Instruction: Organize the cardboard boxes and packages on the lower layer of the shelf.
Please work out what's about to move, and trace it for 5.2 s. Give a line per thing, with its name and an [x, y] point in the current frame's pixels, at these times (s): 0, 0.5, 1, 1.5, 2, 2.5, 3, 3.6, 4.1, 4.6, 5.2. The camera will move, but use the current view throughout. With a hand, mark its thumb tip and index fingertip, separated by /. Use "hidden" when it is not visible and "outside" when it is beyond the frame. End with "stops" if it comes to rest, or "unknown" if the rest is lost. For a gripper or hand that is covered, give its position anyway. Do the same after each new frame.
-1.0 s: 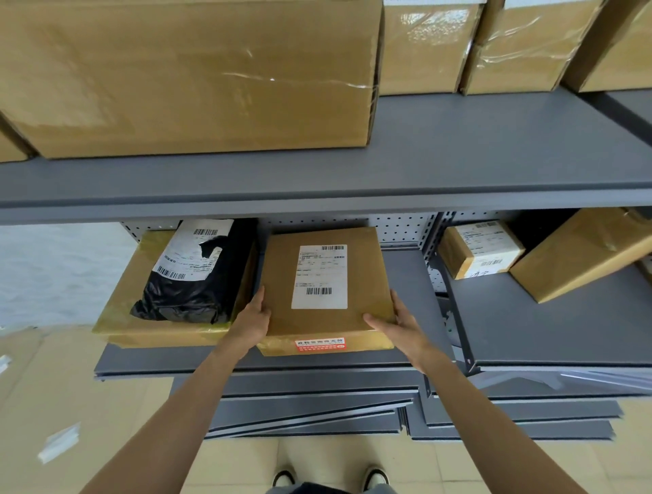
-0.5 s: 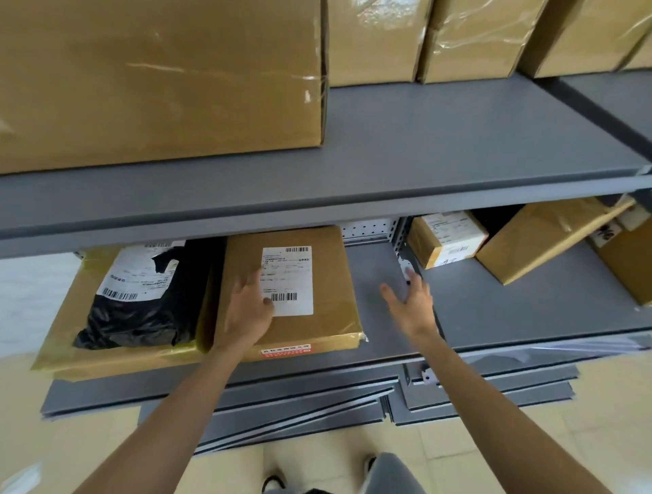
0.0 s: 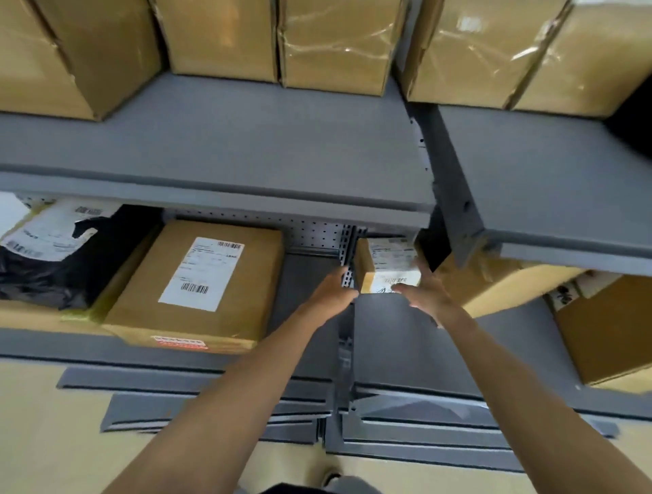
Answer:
small cardboard box with white label: [388, 265] [378, 277] [323, 305] [314, 296] [315, 264] stops
flat cardboard box with slanted label: [504, 285] [504, 285] [504, 285] [504, 285] [504, 285] [506, 270] [543, 287] [490, 332] [457, 331] [429, 303] [447, 307]
left hand: [357, 292]/[348, 264] [351, 286]/[352, 273] [295, 300]/[286, 302] [288, 302]/[291, 285] [293, 264]/[287, 252] [474, 311]/[436, 238] [524, 355]/[496, 289] [519, 421]/[482, 359] [402, 345]/[383, 340] [377, 321]/[362, 315] [424, 297]/[390, 274]
right hand: [389, 286]/[409, 258] [398, 281]/[406, 262] [352, 325]/[351, 306] [336, 315]/[330, 297] [333, 291]/[338, 269] [451, 318]/[451, 321] [628, 300]/[582, 303] [581, 372]/[566, 347] [542, 348]/[529, 347] [497, 341]/[523, 339] [605, 352]/outside

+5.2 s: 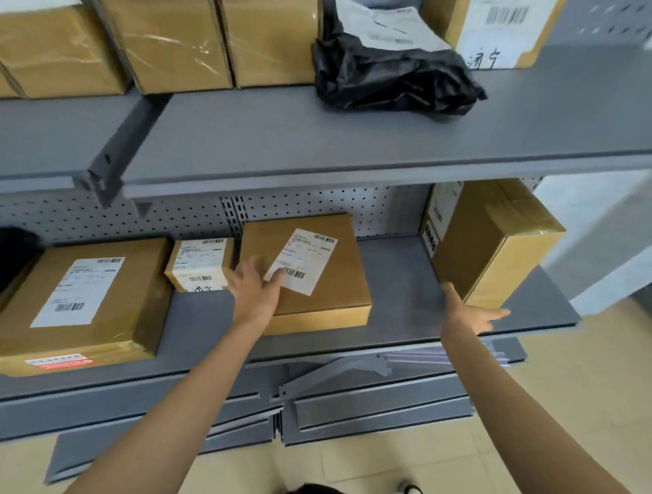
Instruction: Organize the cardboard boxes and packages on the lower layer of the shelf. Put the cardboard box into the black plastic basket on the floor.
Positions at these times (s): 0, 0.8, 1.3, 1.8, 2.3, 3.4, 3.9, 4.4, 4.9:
flat cardboard box with slanted label: [304, 272] [332, 278] [332, 278] [332, 278] hidden hidden hidden hidden hidden
cardboard box with handwritten note: [489, 242] [518, 275] [506, 288] [583, 363] outside hidden hidden hidden hidden
left hand: [280, 268]/[253, 254] [440, 255]/[410, 244] [458, 287]/[436, 270] [536, 362]/[499, 308] outside unknown
right hand: [443, 281]/[503, 310] [601, 278]/[558, 281] [575, 285]/[545, 284] [614, 408]/outside outside unknown

